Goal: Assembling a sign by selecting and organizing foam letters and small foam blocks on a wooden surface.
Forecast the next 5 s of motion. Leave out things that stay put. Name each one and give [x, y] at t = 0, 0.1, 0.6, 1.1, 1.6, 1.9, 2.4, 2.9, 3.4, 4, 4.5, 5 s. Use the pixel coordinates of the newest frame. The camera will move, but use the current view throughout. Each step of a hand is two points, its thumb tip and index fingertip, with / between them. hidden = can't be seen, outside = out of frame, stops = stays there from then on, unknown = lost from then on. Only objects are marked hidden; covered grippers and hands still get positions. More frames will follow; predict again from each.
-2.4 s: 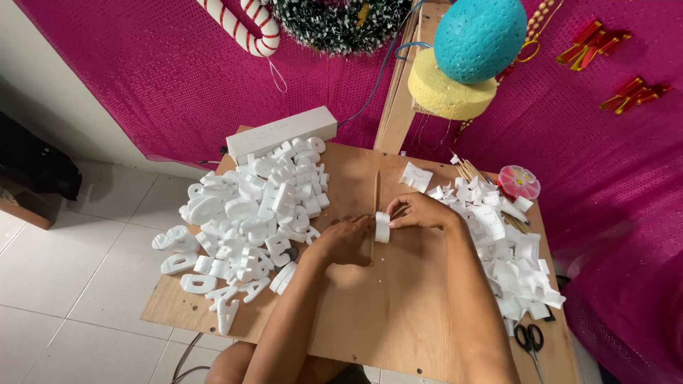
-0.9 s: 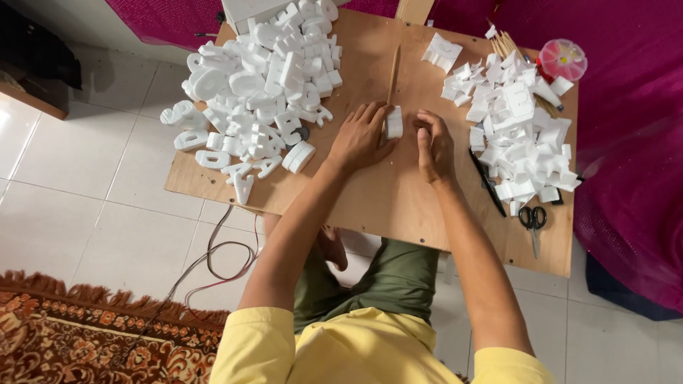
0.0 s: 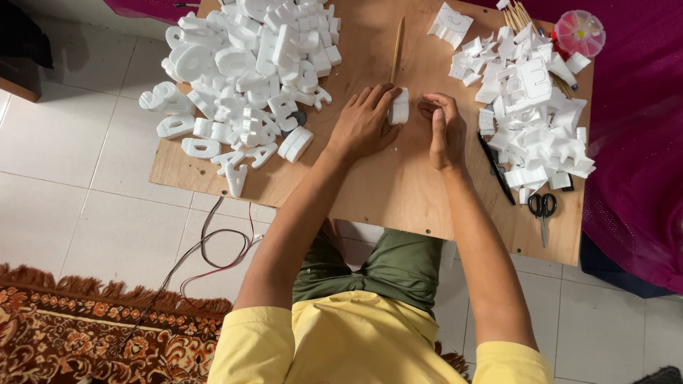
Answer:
white foam letter: [399, 107] [399, 106] [398, 106] [397, 105] [393, 97] [371, 72] [350, 47] stops
left hand: [397, 129]/[398, 92] [397, 129]/[399, 91] [396, 128]/[398, 91] [396, 128]/[398, 90] [397, 119]/[395, 78] [375, 91]/[367, 51] [433, 59]/[449, 15] [367, 139]/[426, 148] [302, 168]/[317, 166] [368, 105]/[366, 91] [380, 32]/[374, 12] [378, 75]/[388, 54]
right hand: [439, 110]/[428, 96] [440, 110]/[428, 97] [440, 111]/[427, 98] [444, 109]/[428, 98] [459, 104]/[429, 101] [454, 100]/[428, 99] [453, 100]/[432, 97] [435, 109]/[423, 109] [436, 104]/[423, 106] [441, 107]/[430, 106] [453, 56]/[460, 24] [443, 48]/[452, 24]

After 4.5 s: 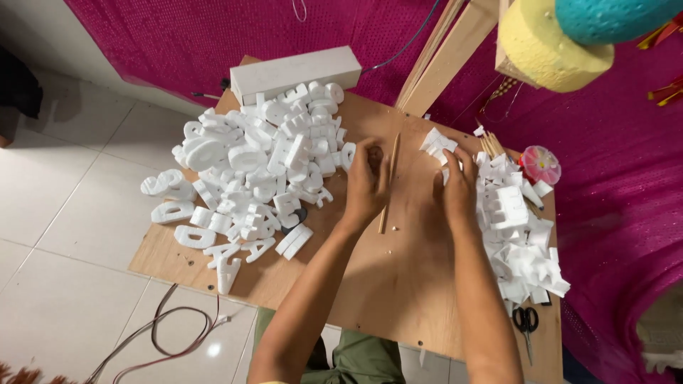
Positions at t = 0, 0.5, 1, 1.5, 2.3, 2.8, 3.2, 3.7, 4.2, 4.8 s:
foam block with letter outline: [438, 145] [427, 147] [416, 162] [416, 168] [414, 167] stops
left hand: [385, 158]/[382, 142] [375, 184]/[386, 169] [378, 180]/[390, 168] [382, 176]/[390, 153] [386, 179]/[399, 158] [385, 180]/[397, 156] stops
right hand: [439, 174]/[446, 151] [430, 163]/[437, 146] [418, 183]/[425, 163] [410, 186]/[425, 169] [408, 188]/[420, 170] [408, 185]/[419, 166] [417, 182]/[419, 165] stops

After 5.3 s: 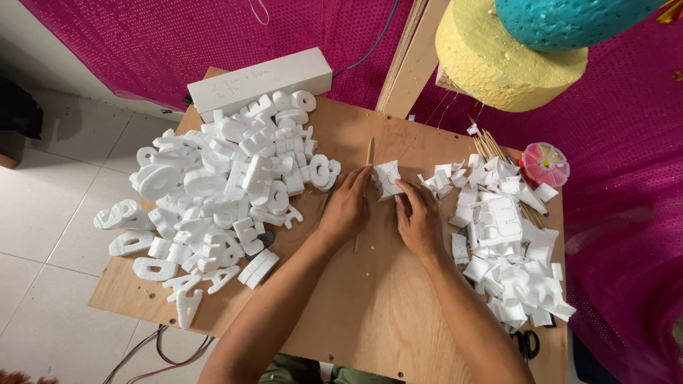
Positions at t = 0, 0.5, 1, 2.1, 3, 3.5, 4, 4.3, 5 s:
left hand: [359, 197]/[369, 169] [359, 197]/[370, 170] [360, 197]/[370, 171] [359, 200]/[371, 175] [360, 199]/[372, 178] [360, 199]/[372, 180] stops

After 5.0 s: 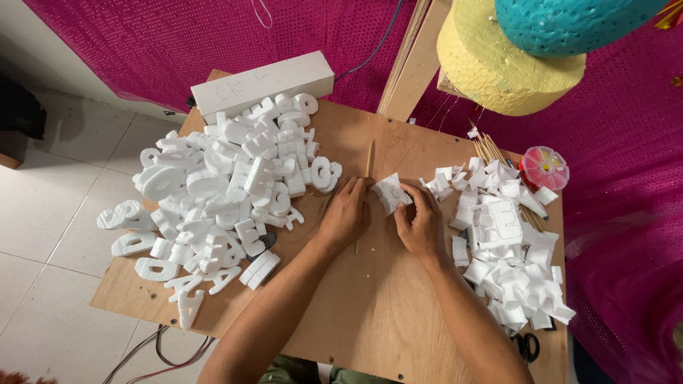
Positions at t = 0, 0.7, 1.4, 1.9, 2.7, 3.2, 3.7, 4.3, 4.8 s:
foam block with letter outline: [392, 193] [391, 195] [391, 196] [392, 197] [392, 199] [391, 207] [405, 229] [430, 226] [391, 249]
small white foam offcut: hidden hidden hidden hidden hidden hidden [383, 237] [396, 286] [396, 286]
left hand: [359, 200]/[372, 186] [360, 201]/[371, 188] [361, 201]/[371, 191] [361, 200]/[371, 193] [362, 199]/[369, 195] [368, 212]/[368, 211] [372, 235]/[371, 227] [390, 266]/[390, 259] [382, 261]/[387, 235]
right hand: [403, 202]/[401, 184] [403, 204]/[401, 185] [404, 205]/[401, 187] [404, 207]/[402, 189] [406, 208]/[400, 190] [406, 214]/[398, 200] [417, 236]/[415, 223] [438, 232]/[442, 225] [401, 253]/[406, 241]

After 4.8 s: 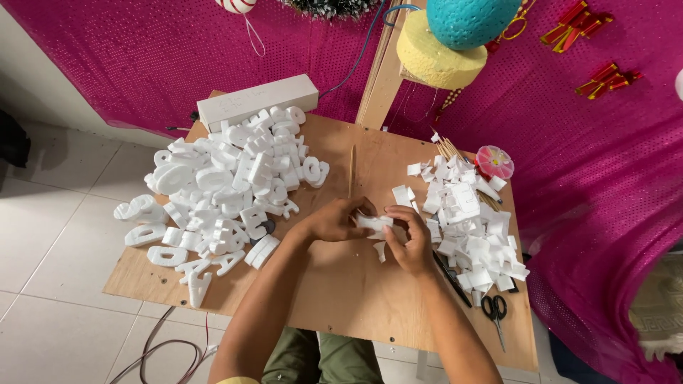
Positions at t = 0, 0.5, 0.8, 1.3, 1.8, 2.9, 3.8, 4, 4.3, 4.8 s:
foam block with letter outline: [376, 224] [336, 170] [345, 174] [334, 166] [334, 165] [347, 175] [355, 175] stops
pointed wooden stick: [351, 187] [351, 187] [351, 187] [355, 196] [360, 235] [385, 243] [393, 221] stops
small white foam offcut: [380, 252] [398, 236] [411, 210] stops
left hand: [369, 234]/[372, 214] [337, 175]/[325, 164] [343, 183]/[346, 165] [338, 185]/[332, 154] [341, 185]/[335, 154] [348, 191]/[344, 170] [359, 190]/[350, 171] [359, 192]/[351, 172] [359, 193]/[351, 174] [360, 197]/[351, 177]
right hand: [385, 226]/[388, 215] [395, 240]/[389, 230] [384, 224]/[382, 217] [347, 242]/[352, 232] [356, 248]/[357, 235] [370, 234]/[373, 219] [369, 228]/[370, 228] stops

